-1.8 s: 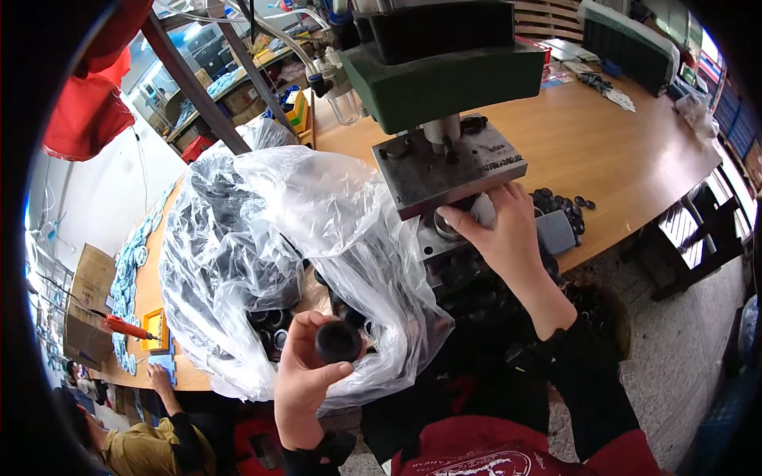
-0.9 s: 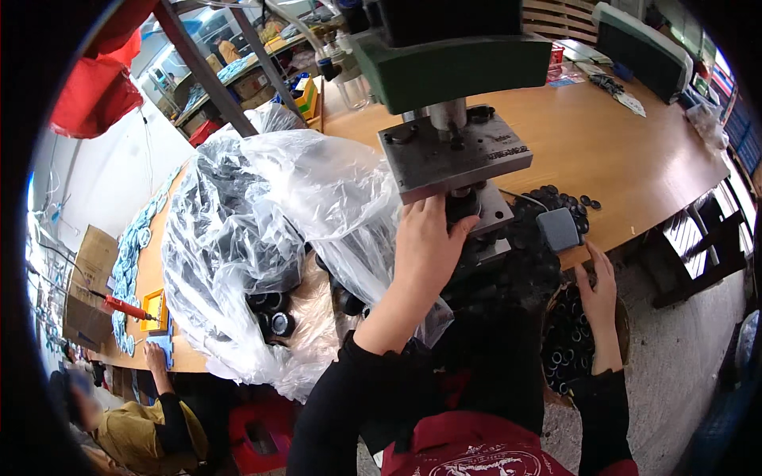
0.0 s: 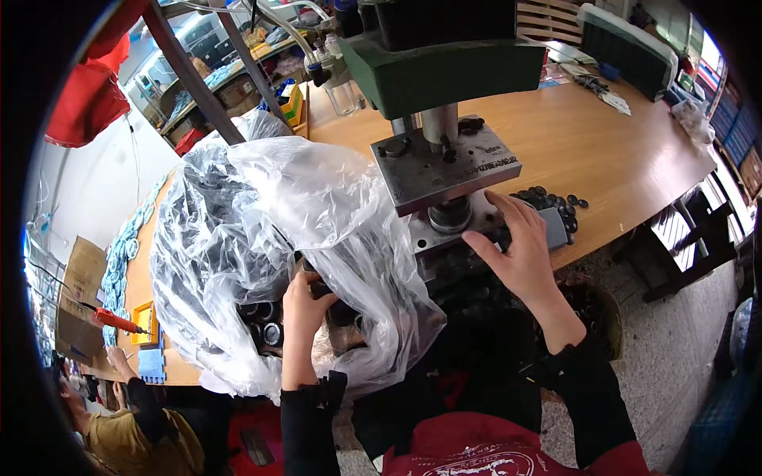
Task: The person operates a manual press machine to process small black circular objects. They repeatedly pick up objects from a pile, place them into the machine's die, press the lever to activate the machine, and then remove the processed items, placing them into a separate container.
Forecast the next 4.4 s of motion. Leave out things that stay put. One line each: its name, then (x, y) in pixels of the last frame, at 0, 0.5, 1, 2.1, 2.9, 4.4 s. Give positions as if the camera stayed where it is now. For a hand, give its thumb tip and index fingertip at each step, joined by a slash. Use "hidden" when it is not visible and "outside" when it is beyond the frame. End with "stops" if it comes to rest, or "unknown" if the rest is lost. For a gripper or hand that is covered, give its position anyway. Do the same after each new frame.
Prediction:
black rubber wheel: (449, 212) (538, 252) (601, 328) hidden hidden hidden
black rubber wheel: (319, 287) (441, 268) (434, 237) (440, 213) (422, 213) (587, 301)
left hand: (333, 295)/(314, 278) (449, 294)/(426, 249) (456, 254)/(433, 216) (466, 214)/(444, 191) (310, 274)/(298, 253) (464, 282)/(435, 234)
right hand: (470, 235)/(492, 199) (521, 255)/(545, 231) (594, 327)/(607, 317) (577, 288)/(582, 275) (503, 237)/(516, 212) (578, 298)/(591, 289)

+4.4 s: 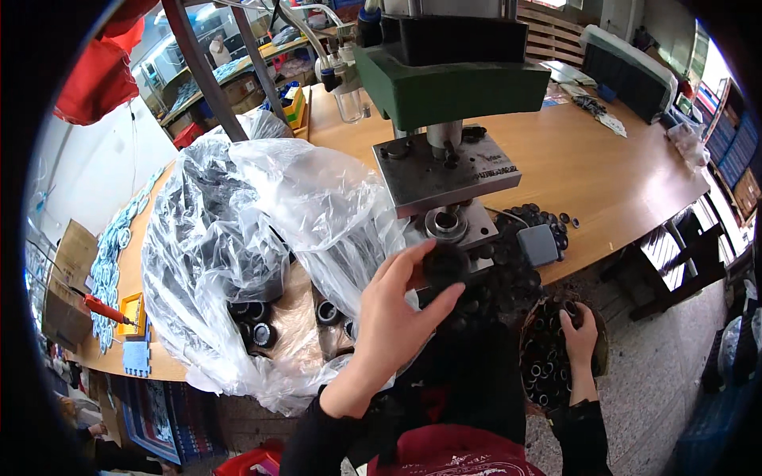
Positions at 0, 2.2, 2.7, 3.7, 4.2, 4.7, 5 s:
black rubber wheel: (445, 268) (469, 247) hidden hidden hidden hidden hidden
black rubber wheel: hidden (371, 324) (420, 255) (425, 226) (415, 236) (442, 231) (450, 230)
left hand: (454, 292)/(428, 244) (385, 352)/(366, 275) (453, 270)/(414, 226) (454, 230)/(425, 204) (443, 249)/(411, 219) (458, 235)/(438, 207) (462, 233)/(436, 198)
right hand: (564, 312)/(577, 304) (465, 264)/(488, 231) (568, 347)/(590, 334) (569, 310)/(578, 293) (567, 310)/(574, 295) (563, 300)/(567, 288) (547, 284)/(554, 266)

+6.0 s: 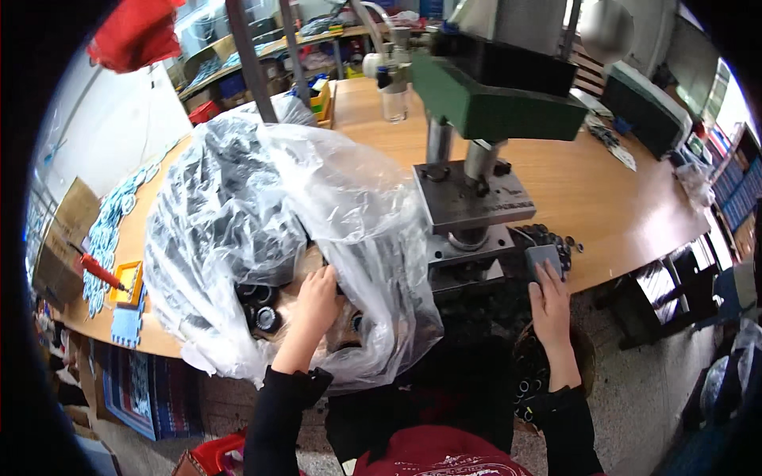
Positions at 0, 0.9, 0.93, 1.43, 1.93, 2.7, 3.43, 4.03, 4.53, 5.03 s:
black rubber wheel: (468, 234) (510, 288) (520, 300) hidden hidden hidden hidden hidden hidden hidden
black rubber wheel: hidden (448, 266) (451, 260) (458, 228) (455, 246) (469, 233) (470, 234) (470, 234) (550, 317) hidden
black rubber wheel: hidden hidden hidden hidden hidden hidden (256, 289) (326, 317) (458, 277) (471, 224)
left hand: (341, 298)/(336, 273) (452, 289)/(433, 243) (456, 284)/(435, 240) (473, 240)/(459, 211) (465, 261)/(449, 222) (482, 238)/(461, 206) (278, 315)/(267, 304) (339, 343)/(316, 287) (457, 300)/(444, 254) (484, 233)/(465, 203)
right hand: (533, 285)/(539, 266) (507, 299)/(535, 275) (519, 310)/(546, 289) (566, 348)/(586, 336) (567, 324)/(581, 308) (551, 287)/(560, 269) (541, 288)/(546, 269) (474, 252)/(503, 220) (539, 320)/(560, 296) (564, 370)/(582, 354)

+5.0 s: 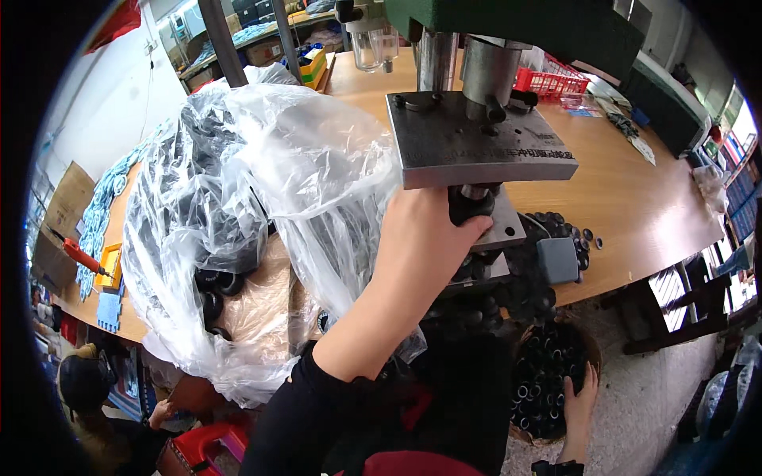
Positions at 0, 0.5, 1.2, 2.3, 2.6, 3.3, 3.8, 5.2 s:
black rubber wheel: (470, 205) (468, 200) (467, 214) (467, 214) (467, 211) (565, 308) hidden hidden
black rubber wheel: hidden hidden hidden (237, 285) (276, 357) (365, 379) (456, 217) (468, 198)
left hand: (485, 215)/(460, 175) (486, 220)/(447, 176) (312, 374)/(304, 354) (243, 299)/(235, 285) (277, 382)/(256, 332) (362, 413)/(359, 333) (471, 232)/(441, 192) (252, 307)/(244, 275)
right hand: (568, 379)/(590, 362) (568, 360)/(583, 342) (549, 275)/(563, 252) (534, 275)/(546, 242) (465, 218)/(506, 185) (548, 317)/(578, 291) (570, 365)/(590, 349) (565, 295)/(570, 274)

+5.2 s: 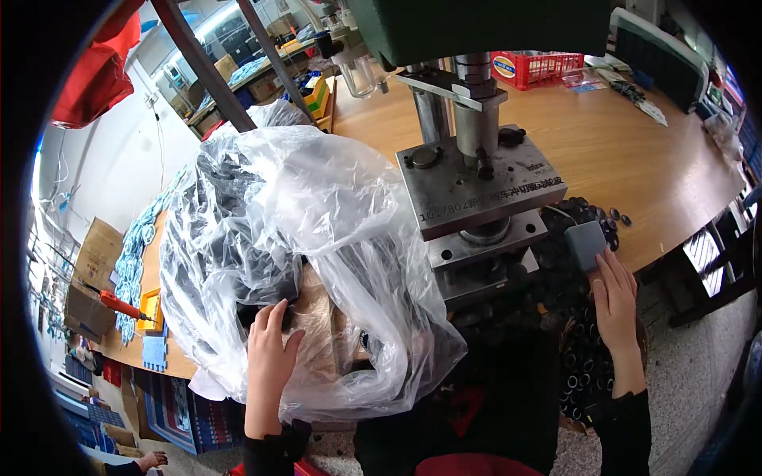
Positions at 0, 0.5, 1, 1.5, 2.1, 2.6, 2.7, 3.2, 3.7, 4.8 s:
black rubber wheel: (486, 227) (486, 227) (486, 227) (478, 207) hidden hidden hidden hidden hidden hidden
black rubber wheel: hidden (275, 315) (316, 384) (380, 387) (461, 225) (469, 214) (462, 214) (499, 210) (499, 210) (610, 321)
black rubber wheel: hidden hidden hidden hidden hidden hidden hidden hidden (294, 285) (476, 231)
left hand: (295, 334)/(283, 305) (279, 333)/(272, 306) (326, 414)/(306, 355) (387, 431)/(369, 355) (488, 248)/(450, 208) (498, 225)/(463, 193) (489, 221)/(453, 191) (309, 305)/(306, 291) (310, 294)/(285, 262) (494, 263)/(463, 206)
right hand: (599, 280)/(601, 257) (604, 290)/(606, 268) (501, 252)/(524, 215) (460, 217)/(495, 177) (619, 351)/(641, 334) (618, 321)/(631, 301) (607, 295)/(618, 271) (579, 241)/(583, 226) (618, 278)/(618, 258) (604, 322)/(624, 303)

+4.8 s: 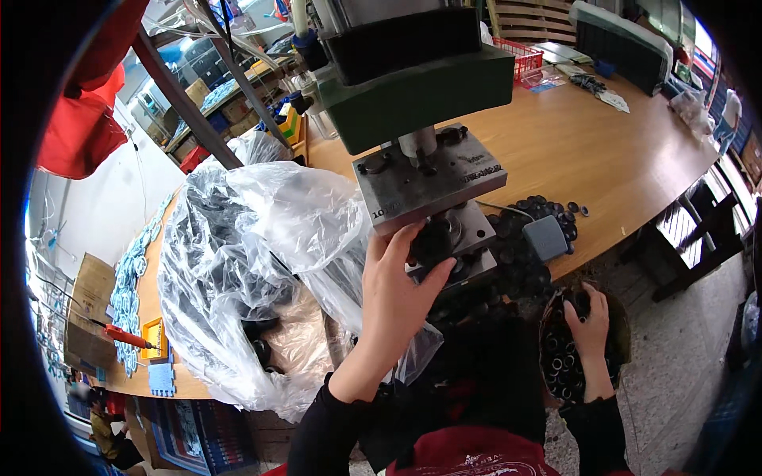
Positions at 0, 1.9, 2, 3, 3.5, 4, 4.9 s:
black rubber wheel: (431, 242) (453, 221) (453, 221) (557, 313) hidden hidden hidden
black rubber wheel: hidden hidden hidden hidden (414, 259) (419, 241) (440, 229)
left hand: (448, 267)/(418, 223) (257, 291)/(230, 262) (272, 298)/(252, 265) (295, 360)/(285, 320) (426, 278)/(397, 241) (438, 256)/(411, 223) (455, 250)/(427, 226)
right hand: (568, 305)/(586, 285) (510, 258)/(509, 231) (504, 259)/(505, 231) (546, 320)/(568, 300) (574, 330)/(591, 310) (579, 311)/(590, 292) (533, 239)/(543, 220)

